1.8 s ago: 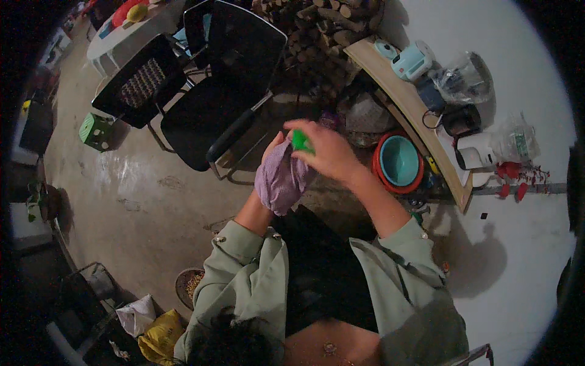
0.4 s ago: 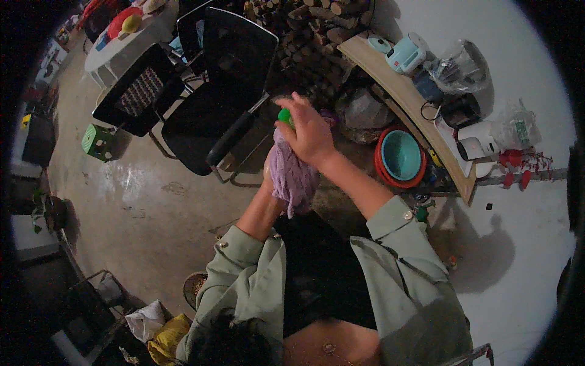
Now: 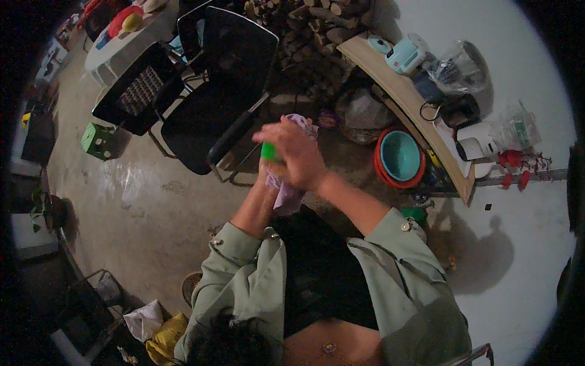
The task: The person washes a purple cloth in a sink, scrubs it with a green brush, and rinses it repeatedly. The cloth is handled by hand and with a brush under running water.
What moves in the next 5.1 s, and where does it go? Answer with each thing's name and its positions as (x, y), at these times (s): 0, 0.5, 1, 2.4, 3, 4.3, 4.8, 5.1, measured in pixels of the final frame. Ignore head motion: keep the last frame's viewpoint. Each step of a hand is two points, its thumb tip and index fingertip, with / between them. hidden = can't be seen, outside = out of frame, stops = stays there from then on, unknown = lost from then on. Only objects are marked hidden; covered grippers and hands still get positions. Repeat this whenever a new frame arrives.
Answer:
purple cloth: (289, 190) (290, 165) (282, 160) (306, 141) (302, 142) (294, 151) (296, 159) (307, 140)
green scrubbing brush: (269, 151) (321, 125) (334, 119) (271, 185) (273, 195) (337, 133) (302, 131) (280, 174)
left hand: (277, 133)/(299, 120) (281, 141)/(299, 135) (270, 126)/(300, 116) (296, 143)/(306, 135) (287, 135)/(300, 123) (279, 127)/(304, 117) (290, 140)/(308, 129) (292, 140)/(305, 129)
right hand: (270, 159)/(263, 137) (309, 130)/(305, 118) (312, 116)/(306, 100) (277, 186)/(263, 165) (275, 184)/(264, 173) (323, 145)/(326, 116) (297, 142)/(294, 121) (285, 169)/(273, 154)

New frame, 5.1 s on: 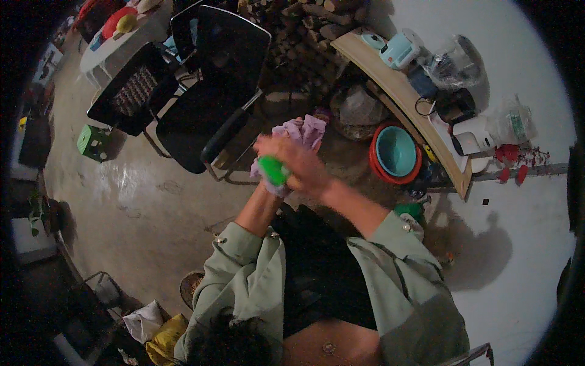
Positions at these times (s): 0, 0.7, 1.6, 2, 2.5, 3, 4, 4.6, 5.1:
purple cloth: (300, 135) (271, 162) (321, 144) (319, 155) (324, 166) (323, 143) (295, 154) (291, 144) (247, 226)
green scrubbing brush: (272, 170) (288, 120) (356, 126) (354, 128) (328, 140) (322, 117) hidden hidden hidden
left hand: (284, 136)/(298, 125) (288, 131)/(301, 122) (287, 150)/(292, 143) (297, 129)/(323, 122) (315, 140)/(326, 134) (322, 128)/(330, 127) (304, 153)/(301, 151) (281, 139)/(280, 137) (235, 234)/(234, 223)
right hand: (278, 165)/(264, 150) (286, 130)/(278, 116) (328, 144)/(335, 128) (345, 138)/(344, 116) (329, 147)/(327, 127) (317, 119)/(316, 112) (333, 123)/(333, 124) (326, 125)/(324, 128) (294, 110)/(296, 110)

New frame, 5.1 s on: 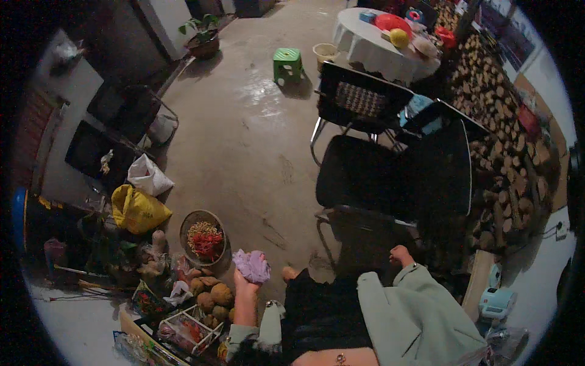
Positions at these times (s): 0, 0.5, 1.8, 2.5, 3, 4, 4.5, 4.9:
purple cloth: (251, 265) (190, 237) (191, 53) (215, 19) (239, 3) outside outside outside
left hand: (239, 256)/(249, 252) (178, 233)/(185, 227) (185, 51)/(190, 48) (211, 17)/(215, 17) (236, 2)/(240, 1) outside outside outside
right hand: (390, 250)/(391, 252) (339, 176)/(341, 180) (302, 77)/(301, 80) (294, 40)/(295, 43) (312, 26)/(313, 26) (325, 9)/(325, 10) outside outside

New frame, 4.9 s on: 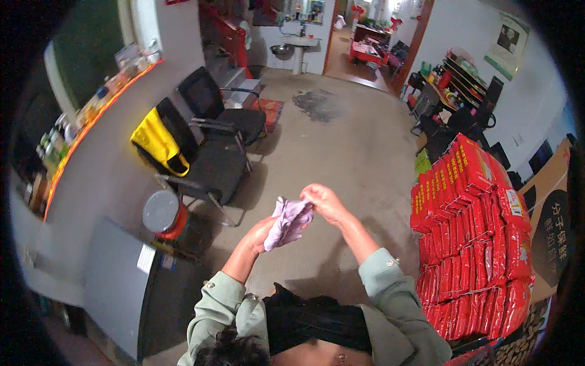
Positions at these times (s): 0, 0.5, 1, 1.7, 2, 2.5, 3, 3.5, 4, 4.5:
purple cloth: (288, 221) (324, 122) (307, 87) (325, 61) (315, 56) (325, 52) (321, 44) (308, 45) stops
left hand: (288, 213)/(301, 211) (324, 117)/(329, 118) (305, 81)/(305, 82) (320, 59)/(321, 60) (314, 56)/(315, 57) (319, 48)/(323, 51) (317, 41)/(319, 43) (303, 43)/(306, 43) (298, 44)/(300, 45) (299, 43)/(300, 44)
right hand: (304, 193)/(300, 195) (335, 113)/(333, 112) (311, 76)/(307, 77) (325, 54)/(324, 56) (314, 52)/(314, 51) (326, 48)/(326, 49) (320, 41)/(320, 43) (309, 46)/(307, 47) (301, 54)/(299, 54) (299, 55)/(298, 57)

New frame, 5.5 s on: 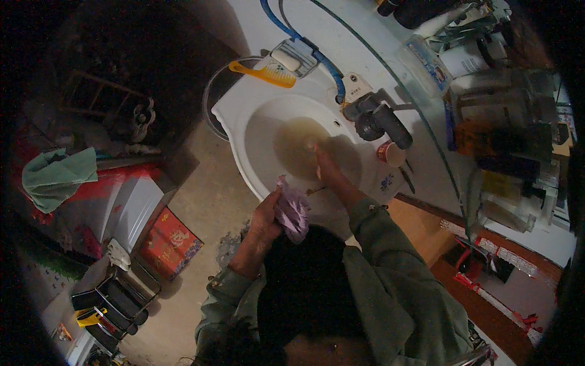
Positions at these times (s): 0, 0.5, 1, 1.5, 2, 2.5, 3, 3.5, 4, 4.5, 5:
purple cloth: (292, 211) (294, 215) (294, 217) (294, 218) (305, 187) (310, 190) (312, 187) (309, 162) (296, 151) (305, 157) (307, 140)
left hand: (278, 188)/(290, 186) (279, 191)/(292, 188) (280, 193)/(292, 190) (283, 193)/(293, 191) (298, 171)/(302, 172) (302, 160)/(296, 154) (306, 160)/(300, 154) (289, 149)/(304, 150) (299, 165)/(304, 156) (305, 173)/(311, 161) (294, 148)/(310, 144)
right hand: (317, 145)/(308, 147) (314, 162)/(315, 148) (317, 155)/(315, 143) (304, 160)/(299, 149) (300, 151)/(301, 152) (286, 142)/(293, 145) (296, 133)/(299, 143) (320, 118)/(314, 131) (295, 144)/(302, 147) (313, 146)/(303, 145) (295, 158)/(298, 154)

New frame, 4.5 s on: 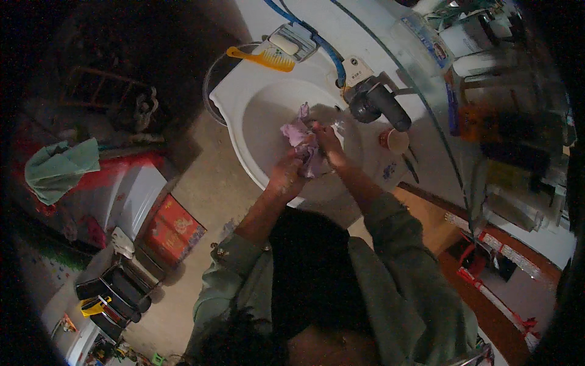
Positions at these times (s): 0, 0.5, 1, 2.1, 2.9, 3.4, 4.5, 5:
purple cloth: (304, 143) (307, 125) (302, 141) (309, 133) (317, 156) (318, 143) (297, 150) (316, 155)
left hand: (304, 158)/(311, 146) (293, 133)/(309, 129) (308, 140)/(309, 140) (305, 146)/(309, 137) (313, 165)/(312, 150) (300, 142)/(313, 137) (308, 150)/(311, 147) (309, 147)/(314, 145)
right hand: (313, 131)/(303, 130) (293, 143)/(297, 139) (301, 129)/(302, 136) (284, 152)/(292, 151) (314, 128)/(311, 131) (287, 159)/(297, 154) (296, 144)/(302, 141) (309, 123)/(314, 128)

